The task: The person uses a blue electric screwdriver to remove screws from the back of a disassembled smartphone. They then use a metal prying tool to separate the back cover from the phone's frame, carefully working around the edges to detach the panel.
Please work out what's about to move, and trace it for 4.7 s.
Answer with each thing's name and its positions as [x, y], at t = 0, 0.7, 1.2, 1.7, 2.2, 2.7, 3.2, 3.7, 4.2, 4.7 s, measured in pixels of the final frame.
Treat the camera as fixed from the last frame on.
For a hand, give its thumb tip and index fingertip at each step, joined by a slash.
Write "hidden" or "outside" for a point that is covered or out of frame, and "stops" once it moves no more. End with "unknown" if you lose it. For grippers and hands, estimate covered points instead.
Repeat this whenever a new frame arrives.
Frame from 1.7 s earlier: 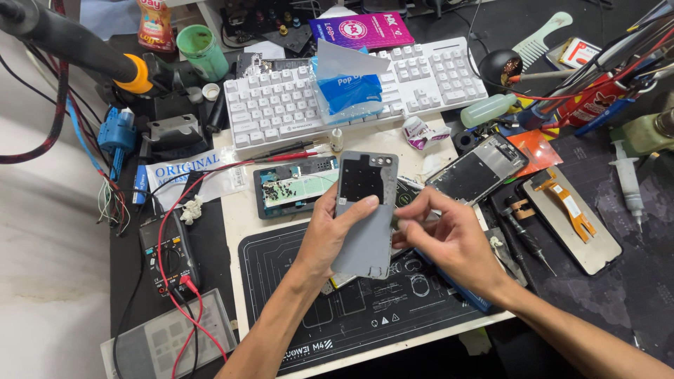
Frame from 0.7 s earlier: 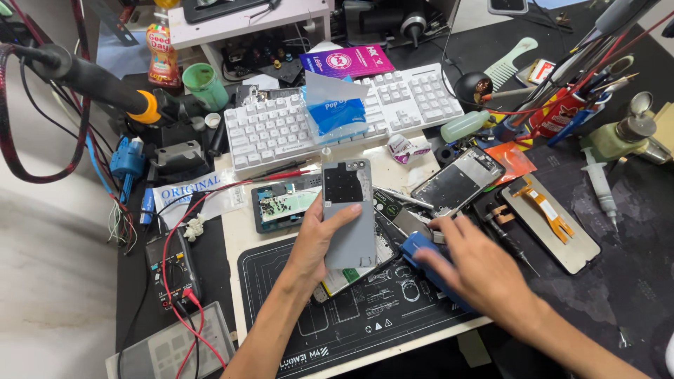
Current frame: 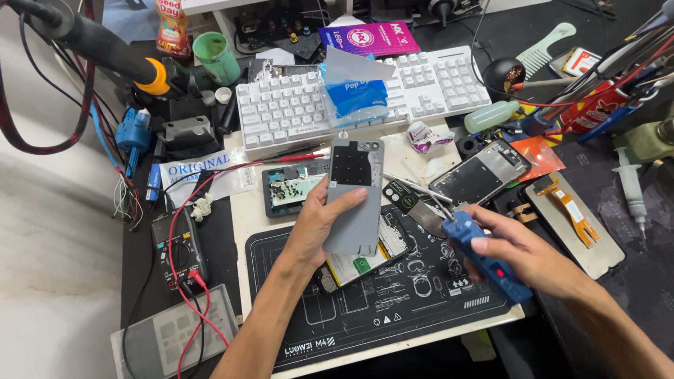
grey phone back cover: [354, 198] [360, 205] [361, 206] [367, 210] [358, 204] stops
blue electric screwdriver: [485, 258] [478, 236] [490, 224] [499, 236] [478, 232] [471, 237] stops
left hand: [361, 194]/[362, 178] [369, 202]/[369, 187] [371, 202]/[371, 186] [376, 206]/[377, 189] [367, 201]/[368, 186] stops
right hand: [470, 243]/[452, 216] [462, 256]/[461, 210] [469, 238]/[470, 212] [466, 247]/[458, 211] [462, 254]/[460, 209] [453, 259]/[455, 211] [455, 258]/[455, 211] stops

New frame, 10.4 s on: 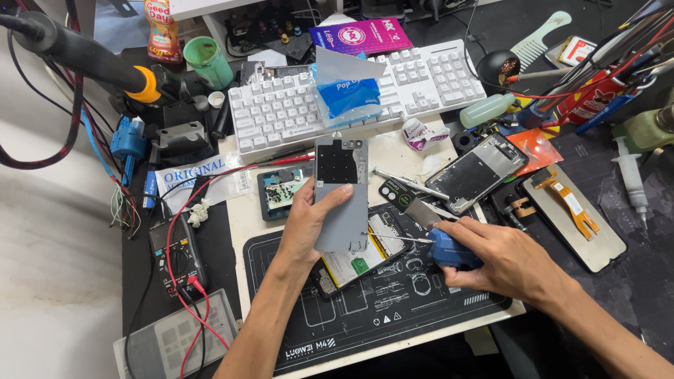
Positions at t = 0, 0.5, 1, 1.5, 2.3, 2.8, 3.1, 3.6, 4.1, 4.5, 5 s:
grey phone back cover: [341, 195] [330, 180] [335, 180] [341, 184] [340, 181] [340, 180] [338, 181] [339, 182] [331, 177] [352, 190] [355, 192]
blue electric screwdriver: [455, 249] [468, 233] [467, 233] [457, 244] [460, 244] [459, 245] [459, 246] [461, 245] [465, 242] [470, 229] [466, 232]
left hand: [347, 191]/[348, 181] [333, 180]/[327, 157] [347, 193]/[339, 163] [350, 202]/[346, 167] [350, 201]/[343, 166] [350, 201]/[343, 165] [349, 200]/[342, 166] [350, 200]/[342, 165] [345, 196]/[335, 164] [360, 211]/[357, 173] [361, 213]/[359, 175]
right hand: [447, 270]/[436, 222] [455, 254]/[447, 203] [453, 253]/[448, 206] [448, 265]/[443, 216] [449, 267]/[443, 215] [446, 267]/[443, 217] [449, 268]/[443, 217] [449, 267]/[443, 218] [455, 264]/[447, 215] [457, 248]/[454, 204] [453, 251]/[452, 203]

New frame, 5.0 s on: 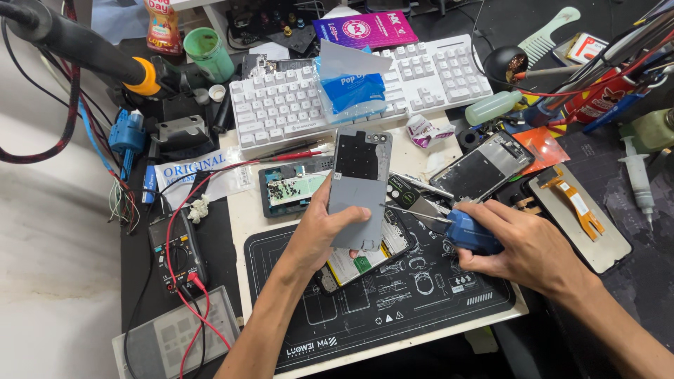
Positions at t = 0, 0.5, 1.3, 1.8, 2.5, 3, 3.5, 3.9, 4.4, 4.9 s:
grey phone back cover: [359, 191] [359, 190] [351, 187] [355, 182] [354, 245] [346, 244] [351, 236] [352, 236] [353, 233] [353, 229]
blue electric screwdriver: [472, 233] [473, 236] [469, 245] [497, 213] [507, 220] [481, 233] [475, 234] [476, 233] [473, 237] [470, 240]
left hand: [365, 212]/[363, 173] [365, 213]/[364, 173] [360, 207]/[356, 173] [375, 214]/[350, 157] [366, 210]/[374, 192] [362, 209]/[366, 188] [362, 200]/[360, 175] [360, 200]/[351, 171] [358, 196]/[340, 169] [357, 193]/[340, 168]
right hand: [458, 252]/[458, 203] [458, 256]/[457, 207] [459, 265]/[451, 217] [479, 232]/[485, 185] [490, 240]/[486, 198] [464, 253]/[463, 204] [458, 253]/[459, 203] [460, 251]/[462, 204] [456, 257]/[458, 208] [456, 259]/[455, 213]

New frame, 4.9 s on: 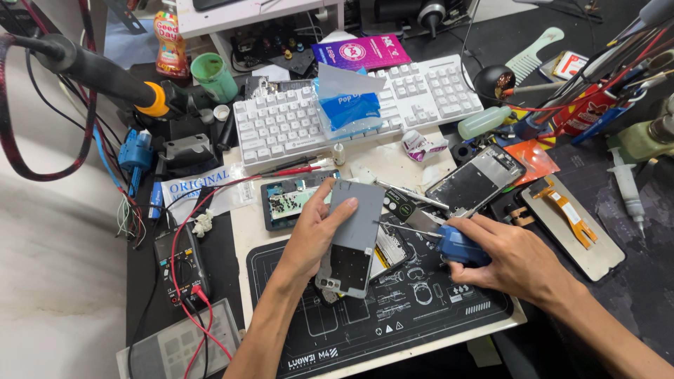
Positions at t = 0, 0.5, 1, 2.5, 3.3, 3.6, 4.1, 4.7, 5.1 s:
left hand: [354, 203]/[337, 178] [351, 199]/[352, 179] [352, 199]/[344, 175] [350, 198]/[341, 173] [349, 197]/[343, 171] [348, 196]/[344, 170] [348, 195]/[339, 169] [346, 196]/[338, 171] [344, 193]/[329, 171]
right hand: [451, 265]/[449, 220] [448, 267]/[446, 221] [452, 261]/[449, 215] [446, 270]/[446, 223] [447, 272]/[443, 225] [445, 271]/[442, 225] [445, 269]/[446, 222] [447, 274]/[442, 228] [445, 278]/[439, 231]

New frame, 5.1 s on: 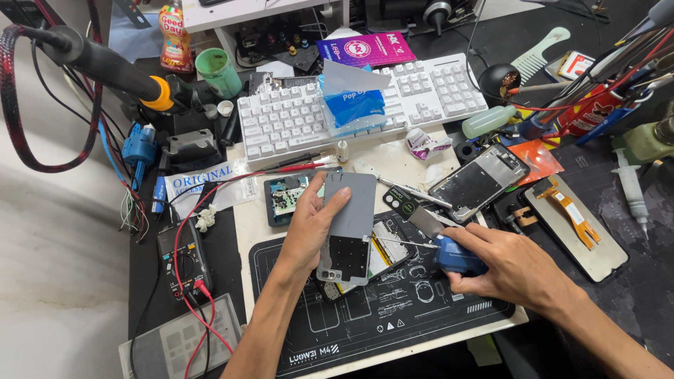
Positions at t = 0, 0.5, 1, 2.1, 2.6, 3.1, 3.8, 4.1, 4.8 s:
grey phone back cover: [347, 228] [343, 216] [348, 197] [355, 204] [355, 206] [354, 205] [342, 196] [328, 208] [334, 212]
blue electric screwdriver: [459, 257] [476, 240] [476, 234] [467, 241] [466, 248] [467, 250] [471, 243] [461, 248] [454, 247]
left hand: [347, 191]/[332, 169] [333, 181]/[341, 169] [350, 195]/[342, 163] [365, 214]/[349, 159] [365, 215]/[349, 162] [365, 214]/[347, 162] [347, 200]/[346, 174] [338, 218]/[326, 176] [346, 224]/[330, 178]
right hand: [447, 277]/[441, 231] [462, 260]/[460, 216] [461, 252]/[460, 208] [454, 260]/[453, 213] [450, 267]/[450, 221] [450, 271]/[450, 224] [458, 264]/[451, 212] [445, 269]/[438, 220] [442, 269]/[437, 220]

